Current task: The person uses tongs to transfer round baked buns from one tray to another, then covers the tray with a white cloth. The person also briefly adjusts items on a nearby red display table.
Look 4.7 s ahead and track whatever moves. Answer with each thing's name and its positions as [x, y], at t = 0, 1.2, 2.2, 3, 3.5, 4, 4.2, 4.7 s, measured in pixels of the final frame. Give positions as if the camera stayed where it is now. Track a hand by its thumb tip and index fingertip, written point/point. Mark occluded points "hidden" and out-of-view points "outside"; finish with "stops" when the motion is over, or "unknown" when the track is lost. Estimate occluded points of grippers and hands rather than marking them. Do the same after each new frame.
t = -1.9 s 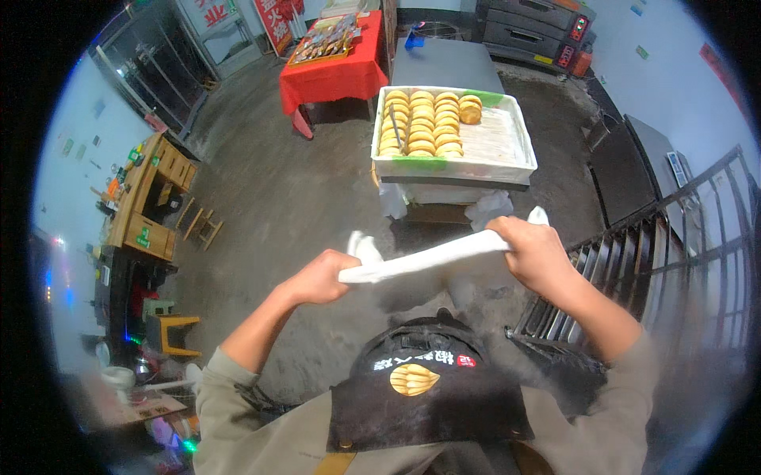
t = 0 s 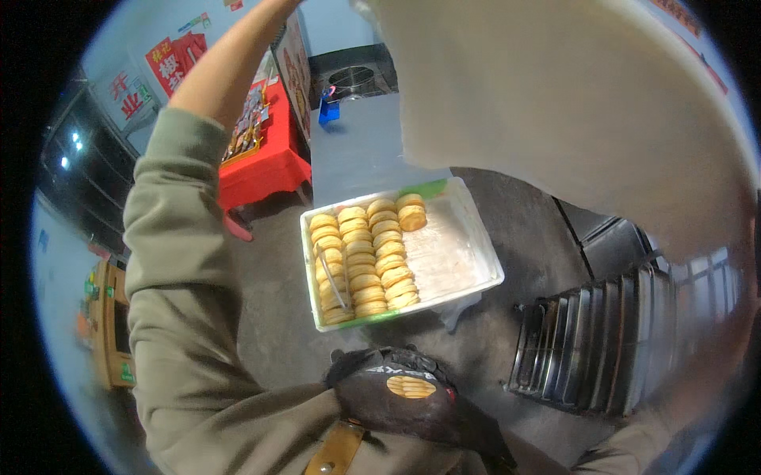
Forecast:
white cloth: [559, 107] [402, 237] [407, 241] [419, 245] [412, 241] [387, 254] [384, 260] [397, 231]
metal tongs: [334, 279] [334, 279] [334, 272] [441, 260] [441, 265] [447, 261] stops
left hand: outside [325, 189]/[329, 183] [307, 216]/[311, 208] [368, 226]/[382, 226] [328, 236]/[337, 234] [298, 230]/[303, 227] [291, 237]/[293, 232] [256, 330]/[256, 335]
right hand: [726, 206]/[728, 182] [423, 330]/[425, 331] [338, 307]/[345, 309] [443, 296]/[450, 294] [421, 309]/[438, 295] [340, 346]/[351, 333] [328, 355]/[342, 342] [303, 338]/[314, 330]

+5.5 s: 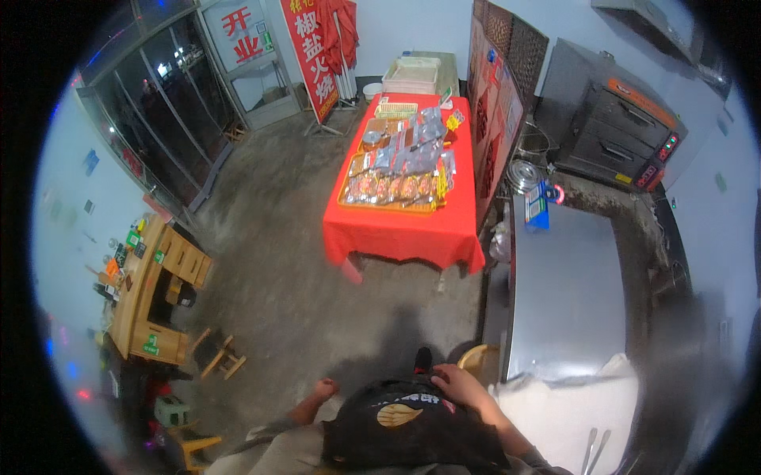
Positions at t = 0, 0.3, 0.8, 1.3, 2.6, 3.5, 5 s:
left hand: [340, 380]/[339, 384] [338, 333]/[340, 337] [307, 277]/[308, 280] [314, 241]/[316, 247] [337, 215]/[343, 227] [340, 225]/[346, 233] [343, 209]/[351, 210]
right hand: [434, 380]/[436, 368] [427, 322]/[430, 313] [390, 291]/[398, 291] [395, 272]/[397, 277] [407, 225]/[405, 230] [405, 238]/[407, 239] [410, 227]/[414, 227]

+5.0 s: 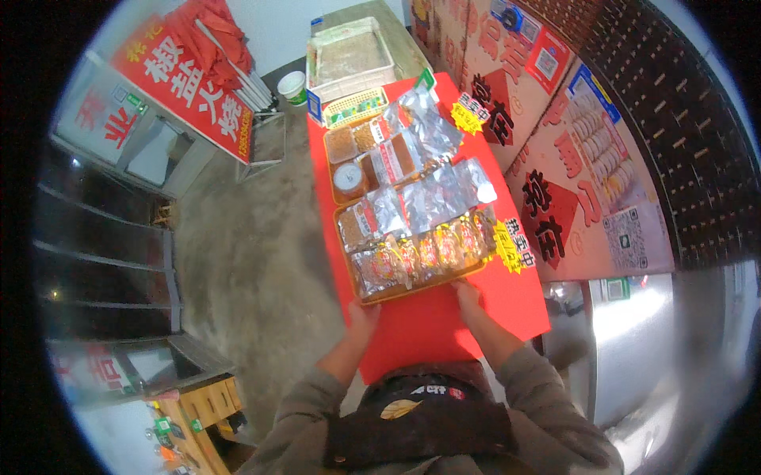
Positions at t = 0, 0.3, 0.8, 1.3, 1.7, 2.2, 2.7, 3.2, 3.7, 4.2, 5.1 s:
left hand: [358, 294]/[367, 289] [356, 294]/[366, 289] [360, 336]/[369, 336] [366, 362]/[373, 362] [363, 352]/[370, 352] [341, 350]/[346, 350] [255, 358]/[259, 360] [258, 288]/[263, 290] [285, 148]/[286, 142] [311, 130]/[314, 127] [309, 146]/[312, 142]
right hand: [453, 283]/[453, 275] [447, 283]/[454, 274] [488, 322]/[495, 316] [500, 343]/[508, 338] [449, 315]/[447, 315] [429, 349]/[438, 331] [385, 362]/[407, 347] [365, 293]/[364, 289] [350, 134]/[351, 129] [439, 95]/[447, 89] [425, 86]/[437, 78]

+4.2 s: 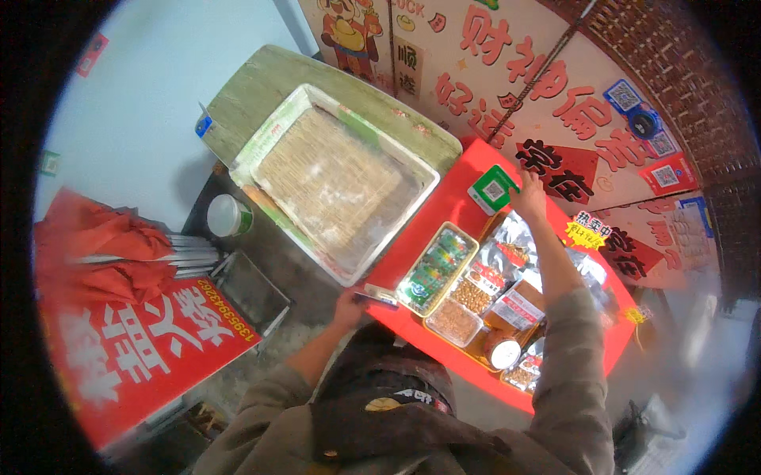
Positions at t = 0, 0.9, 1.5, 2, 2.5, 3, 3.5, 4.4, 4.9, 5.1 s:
orange tray of colorful and silver snack packets: [571, 321] [571, 321] [571, 321] [571, 321] [546, 330] [554, 326] [554, 326] [563, 333] stops
small cream basket of green packets: [436, 268] [436, 268] [422, 248] [437, 257] stops
green QR code stand: [493, 190] [490, 168] [508, 178] stops
empty white crate with mat lining: [333, 182] [333, 182] [333, 182] [333, 182] [333, 182] [333, 182] [333, 182] [349, 193] [306, 145] [302, 142]
left hand: [366, 302]/[367, 297] [382, 320]/[382, 315] [380, 310]/[382, 305] [353, 293]/[354, 290] [354, 273]/[361, 274] [365, 282]/[370, 278] [372, 292]/[378, 291] [342, 266]/[343, 268] [289, 206]/[295, 211] [285, 206]/[291, 210]
right hand: [515, 189]/[518, 175] [490, 182]/[500, 165] [449, 217]/[451, 211] [583, 307]/[590, 299] [582, 355]/[567, 359] [587, 355]/[570, 349] [584, 355]/[568, 352] [577, 382]/[562, 382] [576, 402]/[563, 401] [570, 405]/[558, 405]

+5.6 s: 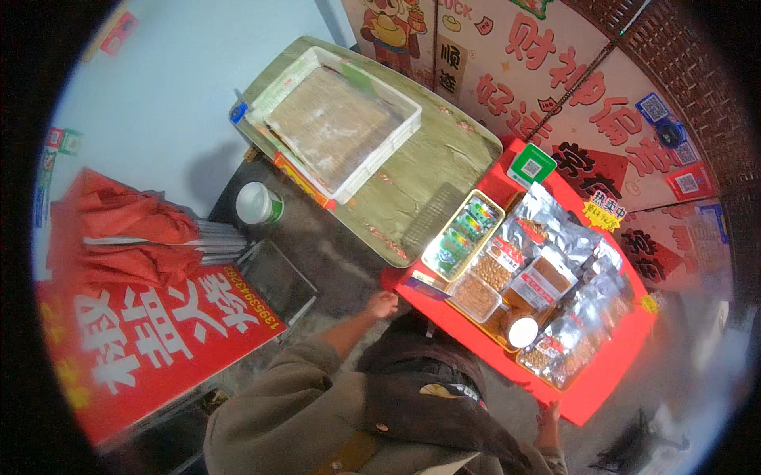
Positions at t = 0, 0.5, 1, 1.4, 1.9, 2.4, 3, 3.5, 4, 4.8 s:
left hand: [396, 296]/[395, 295] [383, 287]/[382, 286] [429, 341]/[428, 344] [481, 369]/[479, 367] [533, 402]/[529, 402] [579, 407]/[573, 404] [657, 354]/[654, 354] [679, 357]/[675, 357] [686, 347]/[680, 344] [690, 345]/[683, 342]
right hand: [563, 397]/[553, 395] [554, 393]/[548, 394] [541, 411]/[537, 409] [487, 454]/[483, 456] [515, 467]/[511, 467] outside [650, 427]/[649, 424] [697, 375]/[696, 372] [702, 364]/[695, 360] [697, 351]/[691, 347]

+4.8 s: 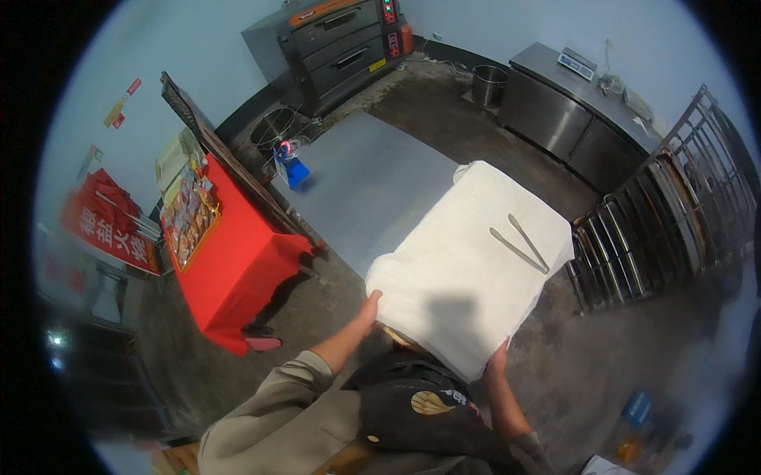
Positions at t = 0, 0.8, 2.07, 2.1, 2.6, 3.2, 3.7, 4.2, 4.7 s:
white cloth: [470, 267] [468, 269] [471, 268] [470, 269] [477, 272] [488, 255] [494, 235] stops
metal tongs: [521, 246] [521, 246] [524, 342] [519, 346] [508, 361] [556, 336] [510, 287] [497, 288] [498, 288]
left hand: [380, 290]/[387, 293] [374, 291]/[373, 296] [376, 299]/[374, 303] [375, 300]/[372, 302] [376, 283]/[374, 281] [406, 240]/[404, 240] [440, 272]/[441, 246] [451, 304]/[459, 280] [449, 303]/[459, 280]
right hand: [507, 336]/[492, 331] [500, 345]/[507, 341] [512, 339]/[512, 343] [505, 347]/[503, 352] [488, 364]/[484, 368] [528, 347]/[543, 337] [485, 300]/[484, 300] [471, 298]/[469, 297] [471, 298]/[470, 298]

